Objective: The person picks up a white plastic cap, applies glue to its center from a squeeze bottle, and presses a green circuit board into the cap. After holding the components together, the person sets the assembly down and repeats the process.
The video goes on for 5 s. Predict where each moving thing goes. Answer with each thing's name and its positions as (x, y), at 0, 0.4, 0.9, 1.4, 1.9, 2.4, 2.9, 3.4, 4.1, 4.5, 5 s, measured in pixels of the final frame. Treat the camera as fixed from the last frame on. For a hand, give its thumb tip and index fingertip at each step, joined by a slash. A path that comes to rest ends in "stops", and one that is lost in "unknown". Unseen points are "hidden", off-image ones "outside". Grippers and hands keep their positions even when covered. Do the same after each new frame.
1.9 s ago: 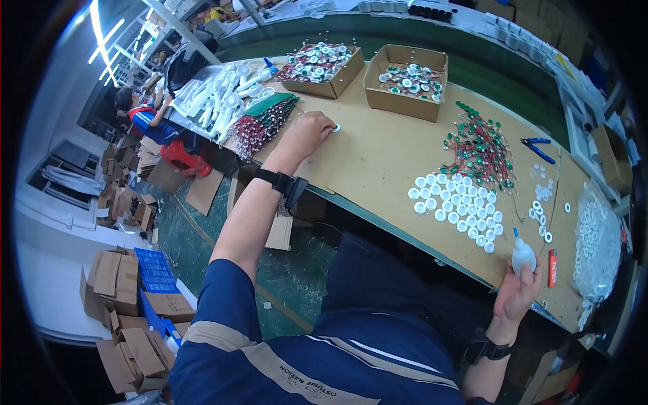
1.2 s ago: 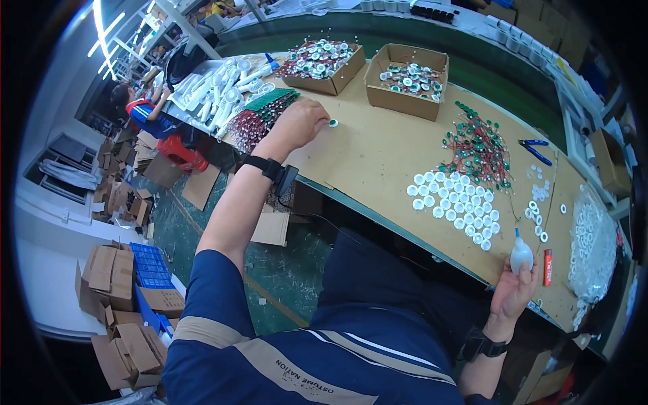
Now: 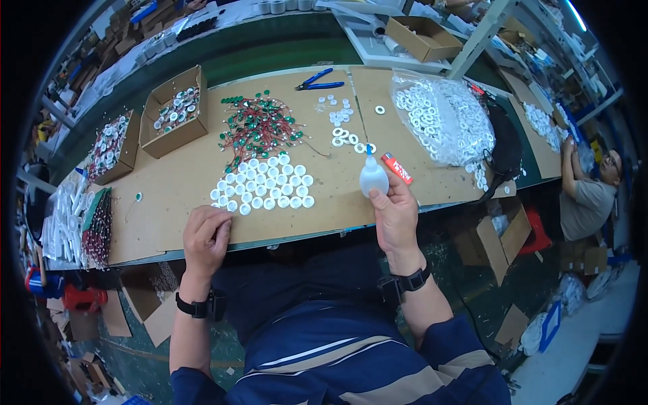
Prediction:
white squeeze glue bottle with blue nozzle: (374, 177) (377, 178) (371, 171) (368, 155) (362, 157) stops
round white plastic cap: hidden hidden hidden (233, 212) (231, 211) (233, 212) (238, 221) (250, 225) stops
round green circuit board with red wires: hidden hidden hidden hidden hidden hidden (310, 163) (283, 193) (287, 230) (272, 254) (263, 242)
left hand: (226, 220)/(226, 216) (226, 221)/(226, 217) (226, 219)/(227, 214) (228, 216)/(227, 211) (227, 217)/(226, 209) (228, 218)/(225, 210) (235, 228)/(232, 219) (250, 232)/(245, 216) (253, 241)/(247, 221) (267, 261)/(266, 255) (258, 249)/(258, 244)
right hand: (369, 188)/(374, 167) (376, 189)/(379, 168) (361, 179)/(371, 162) (360, 165)/(374, 150) (330, 188)/(334, 163) (328, 174)/(328, 154) (328, 185)/(326, 175) (307, 216)/(302, 207) (290, 231)/(283, 221) (278, 260)/(272, 250) (268, 247)/(260, 237)

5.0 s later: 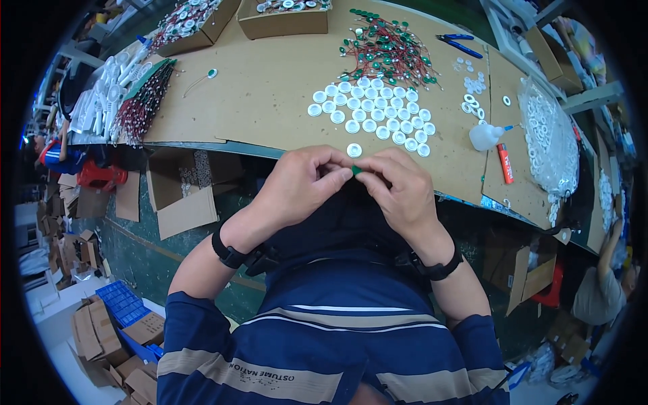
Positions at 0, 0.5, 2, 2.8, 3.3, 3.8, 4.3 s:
white squeeze glue bottle with blue nozzle: (486, 136) (486, 136) (486, 136) (486, 136) (486, 136) (483, 135) (439, 145)
round green circuit board with red wires: (356, 170) (354, 150) stops
left hand: (348, 175)/(346, 169) (345, 159)/(348, 141) (345, 155)/(344, 145) (344, 158)/(353, 150) stops
right hand: (360, 178)/(358, 164) (361, 155)/(361, 143) (364, 151)/(360, 144) (373, 154)/(368, 142) (487, 154)/(508, 140) (477, 140)/(500, 129) (430, 151)/(437, 127)

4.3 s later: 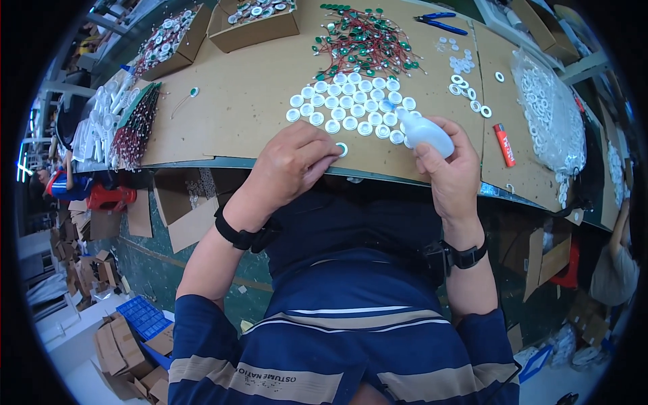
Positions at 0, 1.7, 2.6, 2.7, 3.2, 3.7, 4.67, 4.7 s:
white squeeze glue bottle with blue nozzle: (425, 135) (399, 143) (399, 149) (399, 148) (399, 149) (428, 135) (459, 125) (460, 126)
right hand: (416, 142)/(423, 115) (390, 146)/(396, 135) (392, 152)/(397, 138) (393, 152)/(398, 137) (393, 152)/(398, 137) (429, 142)/(431, 121) (448, 132)/(464, 111) (449, 132)/(464, 112)

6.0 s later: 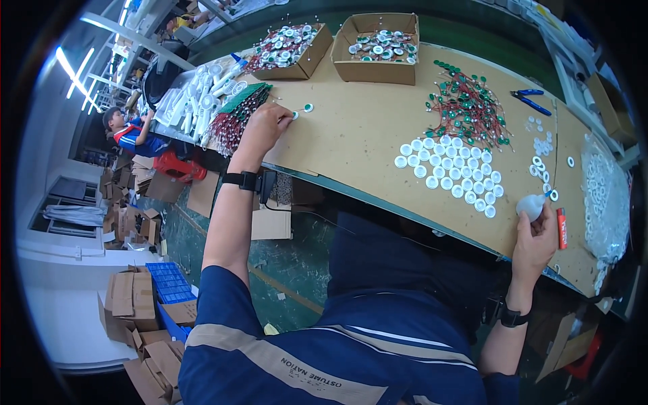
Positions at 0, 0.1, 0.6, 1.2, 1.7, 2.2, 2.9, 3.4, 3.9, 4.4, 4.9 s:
white squeeze glue bottle with blue nozzle: (531, 207) (531, 207) (531, 207) (532, 206) (531, 207) (531, 206) (530, 206) (534, 209) (534, 189) (540, 188) (540, 193)
left hand: (290, 119)/(290, 115) (290, 118)/(290, 114) (292, 119)/(291, 114) (285, 108)/(284, 102) (305, 110)/(304, 100) (300, 110)/(303, 103) (308, 107)/(313, 96) (305, 102)/(308, 86) (405, 172)/(416, 160) (428, 193)/(437, 182) (422, 133)/(422, 123)

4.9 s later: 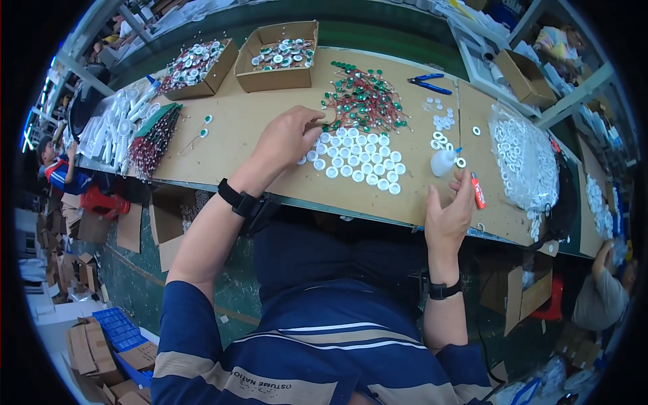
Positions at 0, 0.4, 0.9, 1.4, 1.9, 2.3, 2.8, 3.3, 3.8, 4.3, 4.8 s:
round green circuit board with red wires: hidden (327, 127) (290, 98) (311, 138) (341, 197) (351, 204) (337, 209) (339, 206) (340, 214) (361, 220) (363, 206)
left hand: (318, 130)/(318, 121) (322, 118)/(322, 115) (283, 93)/(292, 96) (302, 157)/(303, 153) (332, 201)/(338, 195) (337, 201)/(342, 195) (317, 190)/(319, 185) (329, 196)/(331, 191) (323, 202)/(327, 205) (337, 211)/(337, 202) (326, 188)/(326, 173)
right hand: (434, 189)/(467, 167) (440, 187)/(468, 170) (442, 192)/(466, 174) (401, 200)/(403, 190) (347, 207)/(351, 189) (361, 210)/(368, 190) (350, 209)/(353, 198) (356, 209)/(356, 203) (351, 223)/(351, 208) (364, 224)/(365, 212) (364, 213)/(365, 200)

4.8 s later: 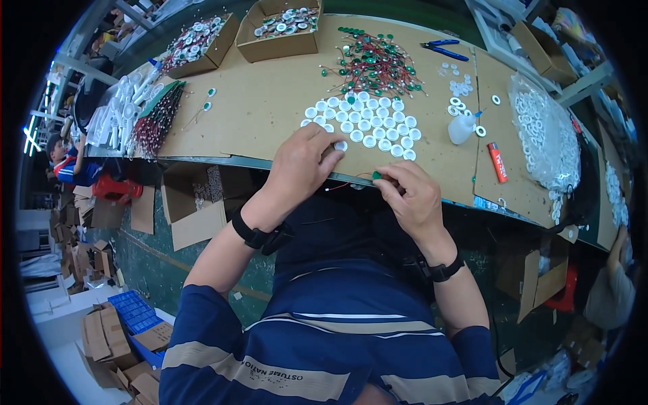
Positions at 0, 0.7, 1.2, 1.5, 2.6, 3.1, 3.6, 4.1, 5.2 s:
round white plastic cap: (340, 147) (346, 156) stops
round green circuit board with red wires: (377, 175) (368, 180) (356, 162) (350, 154) stops
left hand: (337, 156)/(337, 140) (345, 166)/(344, 150) (335, 159)/(339, 146) (342, 162)/(345, 147) (342, 159)/(340, 152) (345, 161)/(341, 153) (344, 162)/(341, 154) (342, 165)/(343, 158) (339, 165)/(346, 158)
right hand: (378, 182)/(379, 168) (372, 184)/(372, 171) (360, 167)/(359, 155) (355, 160)/(354, 147) (359, 160)/(354, 150) (360, 158)/(354, 149) (361, 160)/(355, 149) (363, 156)/(359, 152) (366, 159)/(365, 154)

